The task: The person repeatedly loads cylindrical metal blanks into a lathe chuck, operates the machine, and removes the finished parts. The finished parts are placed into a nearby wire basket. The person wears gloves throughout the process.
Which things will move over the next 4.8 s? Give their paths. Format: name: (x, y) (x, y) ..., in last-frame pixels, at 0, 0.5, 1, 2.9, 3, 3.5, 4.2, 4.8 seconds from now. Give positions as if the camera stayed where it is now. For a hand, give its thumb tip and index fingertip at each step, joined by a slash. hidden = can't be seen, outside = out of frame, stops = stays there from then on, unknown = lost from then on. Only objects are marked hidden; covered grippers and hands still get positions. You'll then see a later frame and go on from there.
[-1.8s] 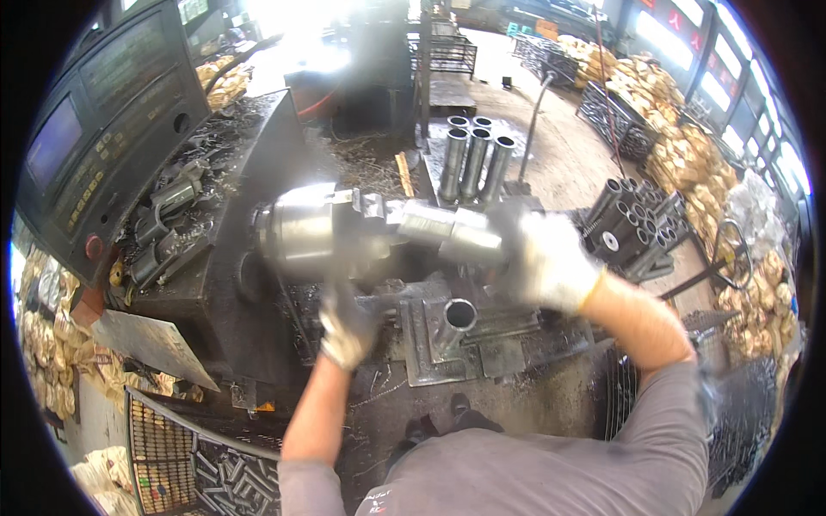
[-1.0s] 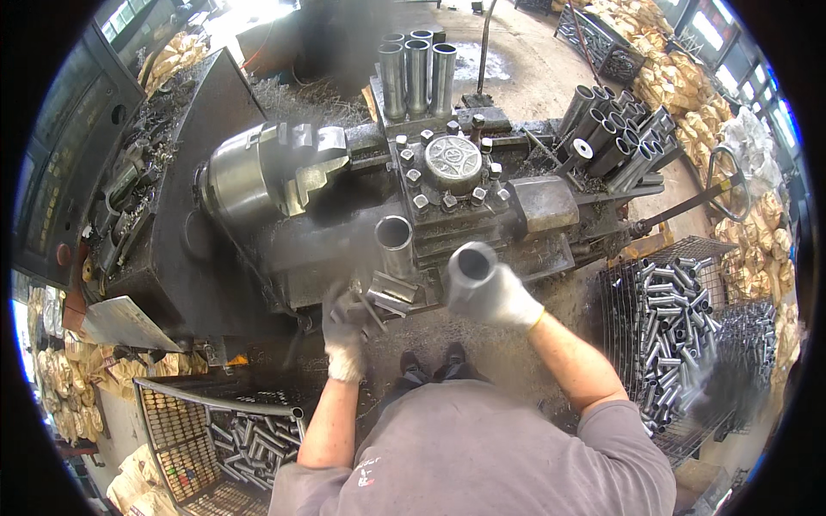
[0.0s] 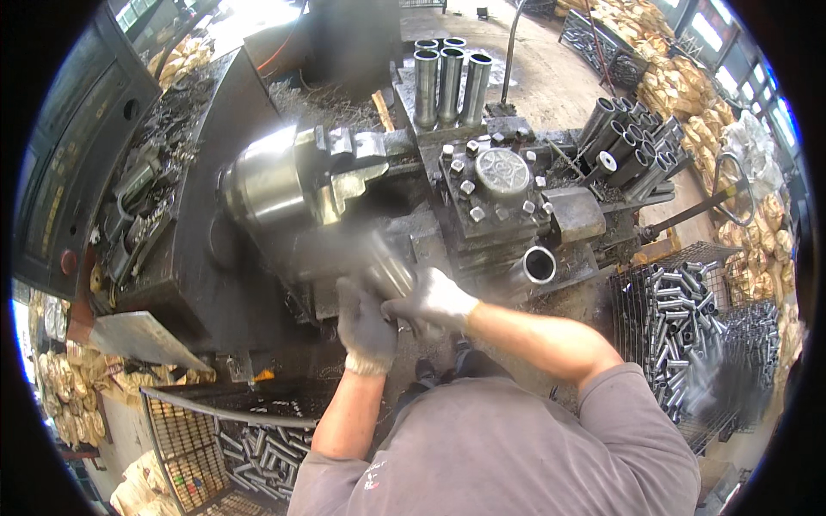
steel tube with flared end: (525, 273) (525, 273) (525, 273) (525, 273) (523, 282) (482, 371) outside outside
steel tube with flared end: (390, 273) (436, 131) (389, 162) (385, 152) (385, 152) (385, 152) hidden hidden
half-round steel clamping sleeve: (379, 283) (444, 137) hidden hidden hidden hidden hidden hidden
half-round steel clamping sleeve: (398, 268) (437, 123) hidden hidden hidden hidden hidden hidden
left hand: (330, 282)/(372, 251) (375, 258)/(366, 245) (297, 364)/(297, 362) (359, 375)/(350, 365) (384, 381)/(374, 373) (441, 467)/(433, 465) (597, 495)/(584, 494) (643, 490)/(636, 492)
right hand: (388, 316)/(406, 284) (457, 133)/(443, 112) (417, 183)/(419, 167) (538, 300)/(541, 252) (526, 306)/(528, 254) (473, 360)/(472, 352) outside outside

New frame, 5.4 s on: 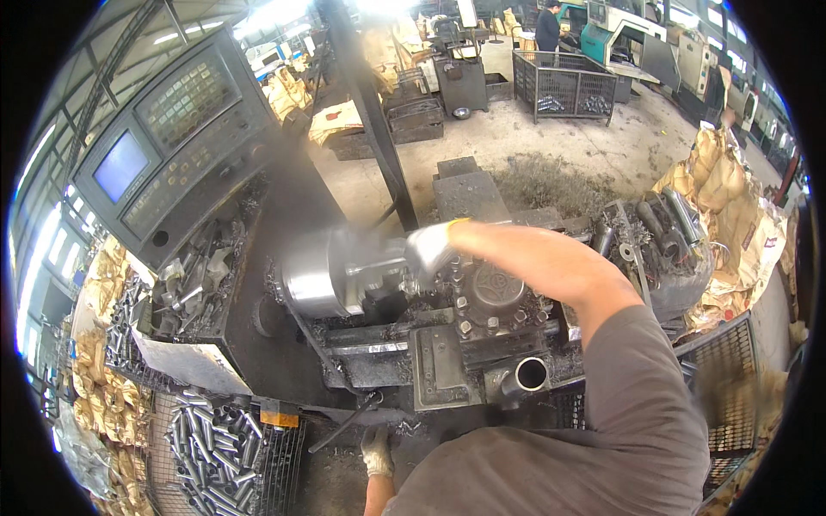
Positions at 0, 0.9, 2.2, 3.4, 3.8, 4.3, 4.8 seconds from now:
steel tube with flared end: (518, 379) (518, 379) (518, 379) (395, 406) (405, 392) (423, 225) (411, 256)
steel tube with flared end: (394, 262) (404, 255) (397, 366) hidden hidden hidden hidden
half-round steel clamping sleeve: hidden hidden (424, 374) (391, 406) (401, 394) (430, 238) hidden
half-round steel clamping sleeve: hidden hidden (433, 353) (462, 383) (430, 372) (428, 216) hidden
left hand: (384, 426)/(386, 428) (342, 290)/(315, 249) (421, 368)/(427, 331) (388, 377)/(409, 384) (380, 368)/(404, 362) (406, 333)/(407, 320) (300, 438)/(310, 438)
right hand: (431, 280)/(424, 273) (431, 268)/(430, 262) (438, 386)/(443, 322) (454, 394)/(459, 363) (423, 401)/(442, 375) (457, 241)/(439, 203) (434, 278)/(437, 259)

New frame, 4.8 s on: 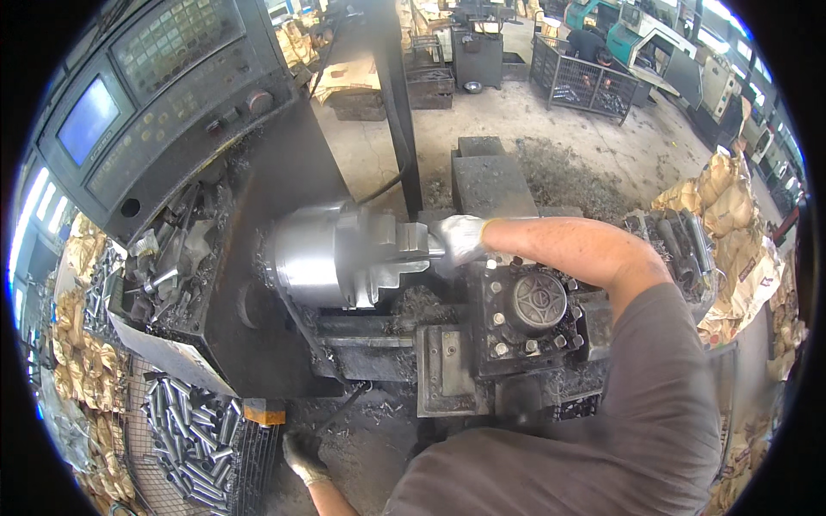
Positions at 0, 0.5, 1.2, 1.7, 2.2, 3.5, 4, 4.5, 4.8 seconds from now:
steel tube with flared end: (423, 246) (416, 241) (411, 267) (411, 267) hidden hidden hidden hidden hidden
left hand: (283, 432)/(294, 431) (262, 420)/(271, 420) (244, 162)/(208, 121) (381, 405)/(378, 402) outside outside outside outside unknown
right hand: (447, 273)/(450, 251) (443, 265)/(437, 239) (486, 421)/(485, 406) (449, 443)/(441, 428) outside unknown

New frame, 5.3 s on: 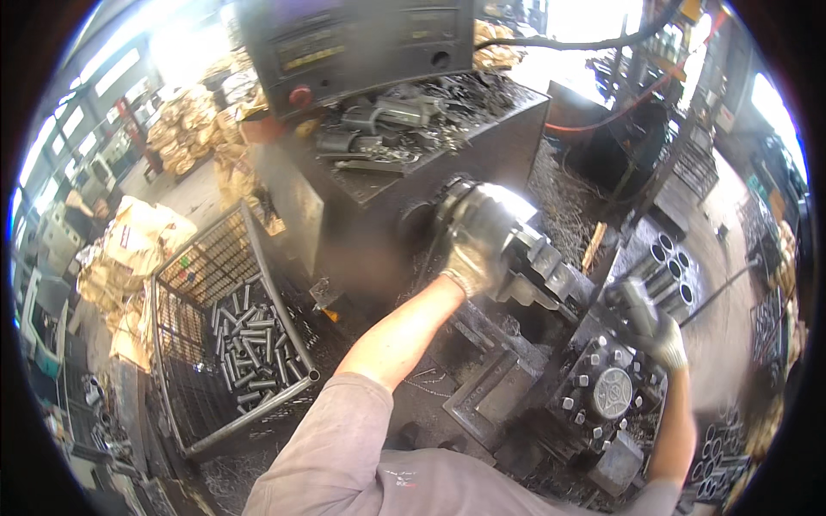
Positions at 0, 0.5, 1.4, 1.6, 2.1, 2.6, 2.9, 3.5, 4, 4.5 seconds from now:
steel tube with flared end: (639, 307) (497, 386) (536, 456) (547, 459) stops
steel tube with flared end: (676, 303) (676, 303) (676, 303) (676, 303) (665, 306) (426, 378) (447, 378) (610, 297) (560, 292) (560, 283)
half-round steel clamping sleeve: (632, 313) (492, 390) (443, 402) (435, 406) (439, 382) (418, 373) (436, 370) (606, 306) hidden hidden
half-round steel clamping sleeve: (644, 303) (512, 382) (488, 407) (488, 407) (488, 407) (489, 401) (471, 378) (611, 291) hidden hidden
left hand: (500, 247)/(509, 213) (507, 401)/(516, 365) (442, 358)/(470, 388) (428, 365)/(464, 385) (439, 382)/(454, 343) (428, 335)/(448, 352) (427, 325)/(469, 341) (500, 339)/(504, 329) (329, 342)/(335, 344) (299, 305)/(305, 321)
right hand: (629, 332)/(641, 311) (496, 430)/(541, 384) (518, 456)/(539, 444) (615, 443)/(621, 430) (654, 300)/(669, 298) (472, 412)/(492, 399) (469, 392)/(487, 381) (633, 309)/(639, 280) (561, 328)/(571, 303) (560, 310)/(570, 299)

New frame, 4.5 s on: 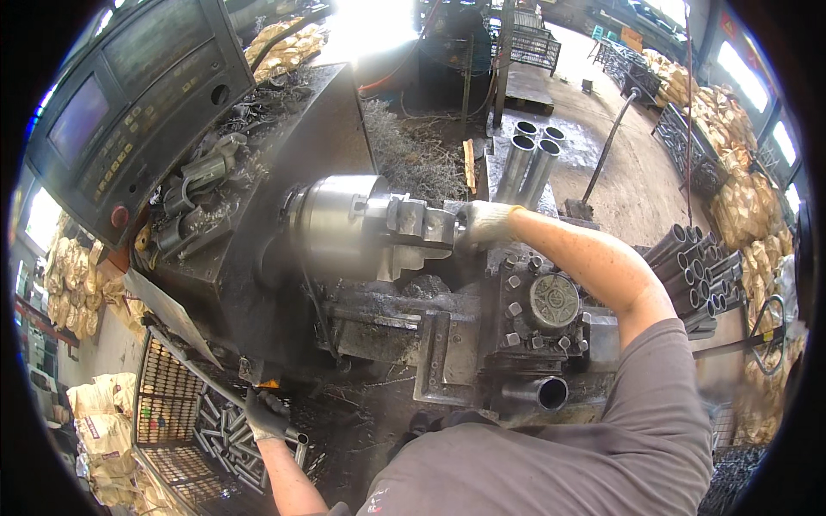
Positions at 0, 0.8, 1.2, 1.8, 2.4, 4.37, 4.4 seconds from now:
steel tube with flared end: (534, 393) (534, 393) (534, 393) (534, 388) outside hidden hidden
left hand: (246, 387)/(259, 398) (172, 216)/(149, 188) (198, 275)/(182, 254) (398, 486)/(391, 480) outside outside outside
right hand: (461, 251)/(467, 233) (622, 340)/(623, 323) (593, 405)/(598, 389) (516, 395)/(526, 367) outside unknown

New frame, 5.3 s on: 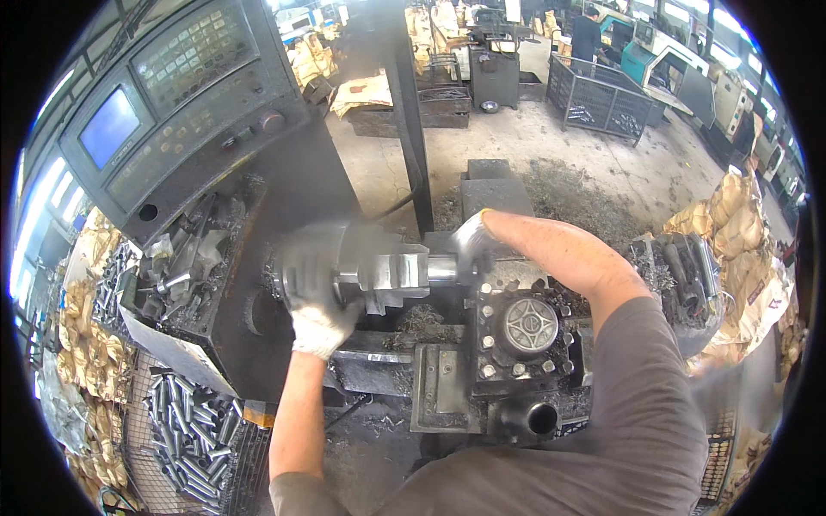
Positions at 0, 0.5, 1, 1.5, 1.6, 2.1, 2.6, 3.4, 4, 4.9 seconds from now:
steel tube with flared end: (429, 268) (565, 205) (431, 458) (453, 445) (510, 495) hidden hidden hidden hidden hidden
steel tube with flared end: (525, 418) (525, 418) (525, 418) (525, 418) (525, 418) (525, 411) (386, 416) (456, 258) (429, 266) (419, 275)
half-round steel clamping sleeve: hidden (551, 221) (413, 408) (408, 403) (395, 403) (413, 428) (379, 412) (465, 266) hidden hidden
half-round steel clamping sleeve: hidden (563, 216) (435, 402) (448, 393) (448, 393) (448, 393) (455, 392) (464, 250) hidden hidden
left hand: (354, 302)/(325, 252) (355, 279)/(343, 218) (426, 398)/(426, 356) (405, 374)/(424, 372) (388, 373)/(412, 370) (408, 401)/(429, 402) (375, 376)/(403, 388) (351, 399)/(357, 394) (254, 427)/(268, 431) (248, 191)/(214, 152)
right hand: (466, 284)/(456, 277) (546, 242)/(561, 209) (408, 450)/(426, 406) (436, 447)/(446, 439) (499, 500)/(508, 486) (505, 412)/(532, 397) (451, 406)/(464, 389) (491, 257)/(485, 242) (452, 291)/(452, 265) (509, 417)/(510, 399)

